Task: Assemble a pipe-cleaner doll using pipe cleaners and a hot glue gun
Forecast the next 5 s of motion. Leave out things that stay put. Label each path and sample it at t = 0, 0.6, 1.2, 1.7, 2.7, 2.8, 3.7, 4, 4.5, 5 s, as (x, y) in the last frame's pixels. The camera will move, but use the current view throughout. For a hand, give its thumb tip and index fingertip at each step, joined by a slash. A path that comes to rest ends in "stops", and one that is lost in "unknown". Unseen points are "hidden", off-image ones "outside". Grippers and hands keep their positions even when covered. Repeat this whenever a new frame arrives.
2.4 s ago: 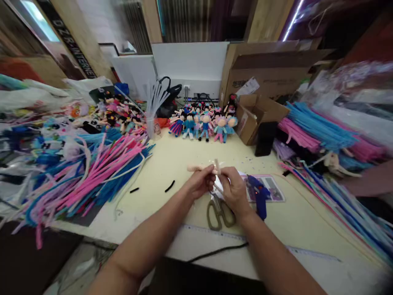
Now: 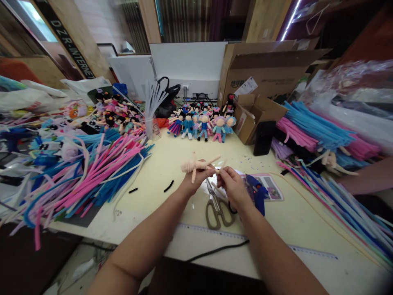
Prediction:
beige pipe-cleaner doll: (198, 166) (208, 162) (200, 166) stops
left hand: (216, 170)/(215, 173) (229, 186)/(224, 193) (217, 168)/(214, 170) (218, 172)/(214, 172) (218, 171)/(214, 173) (218, 172)/(214, 172) (220, 173)/(215, 172) (219, 172)/(215, 171) (218, 173)/(216, 173) (220, 171)/(215, 174)
right hand: (220, 169)/(220, 177) (231, 165)/(232, 171) (219, 171)/(220, 176) (220, 169)/(220, 177) (219, 171)/(222, 176) (219, 171)/(222, 176) (220, 171)/(222, 175) (220, 170)/(222, 174) (219, 171)/(221, 177) (223, 169)/(225, 174)

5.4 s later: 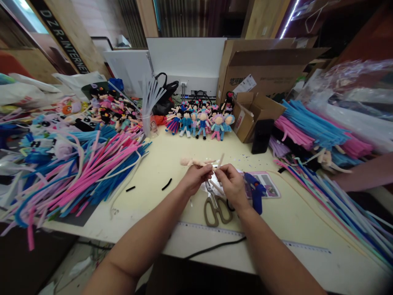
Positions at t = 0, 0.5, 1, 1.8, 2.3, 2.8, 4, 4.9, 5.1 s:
beige pipe-cleaner doll: (196, 163) (195, 163) (195, 164) (182, 156) (179, 150) (179, 163) (186, 165) (179, 161) (176, 162)
large gray-handled scissors: (214, 204) (214, 204) (214, 204) (210, 204) (208, 205) (224, 200) (220, 200) (220, 193) (208, 200)
left hand: (214, 165)/(212, 169) (213, 167)/(213, 171) (217, 170)/(217, 170) (203, 157)/(203, 157) (202, 157)/(199, 154) (197, 172)/(197, 171) (200, 179)/(201, 180) (196, 172)/(196, 170) (195, 169)/(196, 167)
right hand: (216, 170)/(218, 174) (216, 169)/(218, 173) (219, 168)/(220, 174) (211, 210)/(214, 197) (218, 215)/(214, 202) (221, 217)/(223, 186) (219, 208)/(216, 191) (219, 199)/(218, 188) (214, 201)/(210, 191)

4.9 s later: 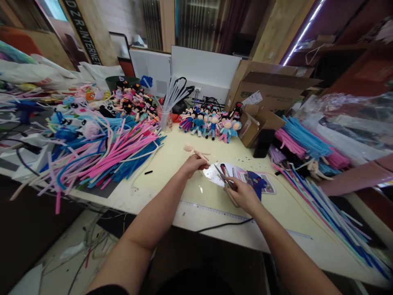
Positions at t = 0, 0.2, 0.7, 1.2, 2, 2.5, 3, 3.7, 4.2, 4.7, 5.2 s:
large gray-handled scissors: (227, 183) (217, 188) (220, 189) stops
blue hot glue gun: (255, 183) (255, 183) (257, 182) (265, 168) (247, 168) stops
left hand: (210, 162)/(209, 161) (211, 159)/(210, 158) (220, 160)/(223, 160) (224, 156)/(225, 156) (222, 157)/(221, 155) stops
right hand: (227, 188)/(225, 179) (222, 189)/(219, 181) (249, 184)/(259, 178) (255, 172)/(251, 167) (241, 171)/(236, 168) stops

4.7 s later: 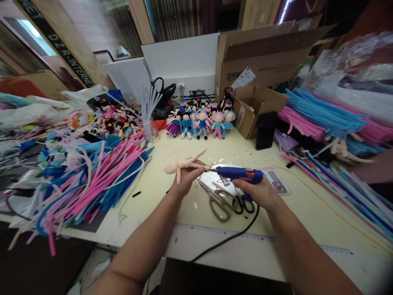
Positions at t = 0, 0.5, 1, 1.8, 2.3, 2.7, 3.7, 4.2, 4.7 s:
beige pipe-cleaner doll: (182, 165) (182, 165) (182, 165) (182, 164) (181, 164) (180, 163) (178, 164) (174, 162) (177, 161)
blue hot glue gun: (240, 175) (240, 174) (240, 174) (240, 174) (241, 174) (246, 170) (267, 188) stops
black-handled scissors: (241, 201) (241, 201) (241, 201) (241, 201) (241, 201) (241, 201) (238, 197) (223, 175) (214, 175)
left hand: (206, 169)/(207, 167) (206, 169)/(207, 167) (206, 169)/(207, 167) (206, 168)/(207, 167) (205, 167)/(206, 166) (203, 165)/(204, 164) (200, 166)/(201, 166) stops
right hand: (232, 181)/(229, 176) (231, 181)/(229, 177) (231, 181)/(229, 177) (231, 181)/(229, 176) (231, 181)/(229, 176) (235, 175)/(234, 172) (236, 185)/(237, 181) (221, 174)/(219, 174) (212, 176)/(214, 177)

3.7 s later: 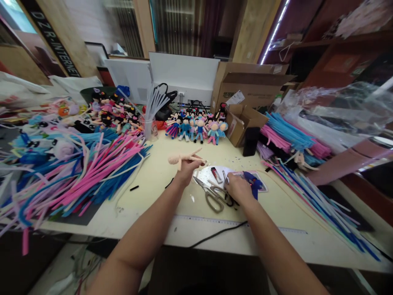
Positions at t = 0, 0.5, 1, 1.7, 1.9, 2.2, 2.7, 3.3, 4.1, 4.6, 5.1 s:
beige pipe-cleaner doll: (184, 159) (180, 157) (183, 156) (184, 159) (184, 160) (185, 160) (184, 159) (186, 161) (186, 160) (193, 162) (193, 161)
black-handled scissors: (229, 193) (220, 170) (212, 169) (215, 171) (216, 172) (217, 173) (217, 170) (216, 171) (233, 184) (238, 189) (238, 189)
left hand: (203, 162)/(203, 163) (199, 159)/(199, 160) (201, 160)/(201, 162) (204, 161)/(203, 162) (204, 161)/(203, 163) (204, 162)/(203, 164) (203, 161)/(203, 161) (204, 162)/(205, 162) (204, 162)/(204, 162) (211, 168)/(211, 169) (211, 167)/(210, 169)
right hand: (228, 183)/(228, 180) (220, 169)/(217, 171) (211, 171)/(212, 173) (211, 172)/(210, 179) (211, 171)/(212, 182) (211, 172)/(211, 183) (213, 170)/(209, 172) (212, 173)/(210, 178) (230, 175)/(226, 172) (212, 168)/(213, 168) (217, 166)/(216, 170)

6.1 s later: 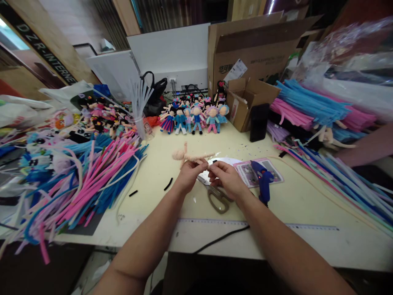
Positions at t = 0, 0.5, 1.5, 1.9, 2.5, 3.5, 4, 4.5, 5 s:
beige pipe-cleaner doll: (189, 157) (189, 157) (192, 158) (181, 153) (178, 151) (181, 152) (183, 153) stops
left hand: (208, 164)/(206, 168) (208, 162)/(206, 167) (208, 165)/(209, 158) (198, 157)/(195, 161) (194, 154)/(192, 159) (195, 156)/(193, 162) (198, 158)/(197, 159) stops
right hand: (209, 165)/(211, 171) (209, 165)/(209, 173) (213, 167)/(212, 164) (231, 156)/(230, 150) (228, 153)/(233, 170) (250, 81)/(251, 83) (262, 109)/(264, 107) (249, 130)/(262, 121) (249, 130)/(264, 120)

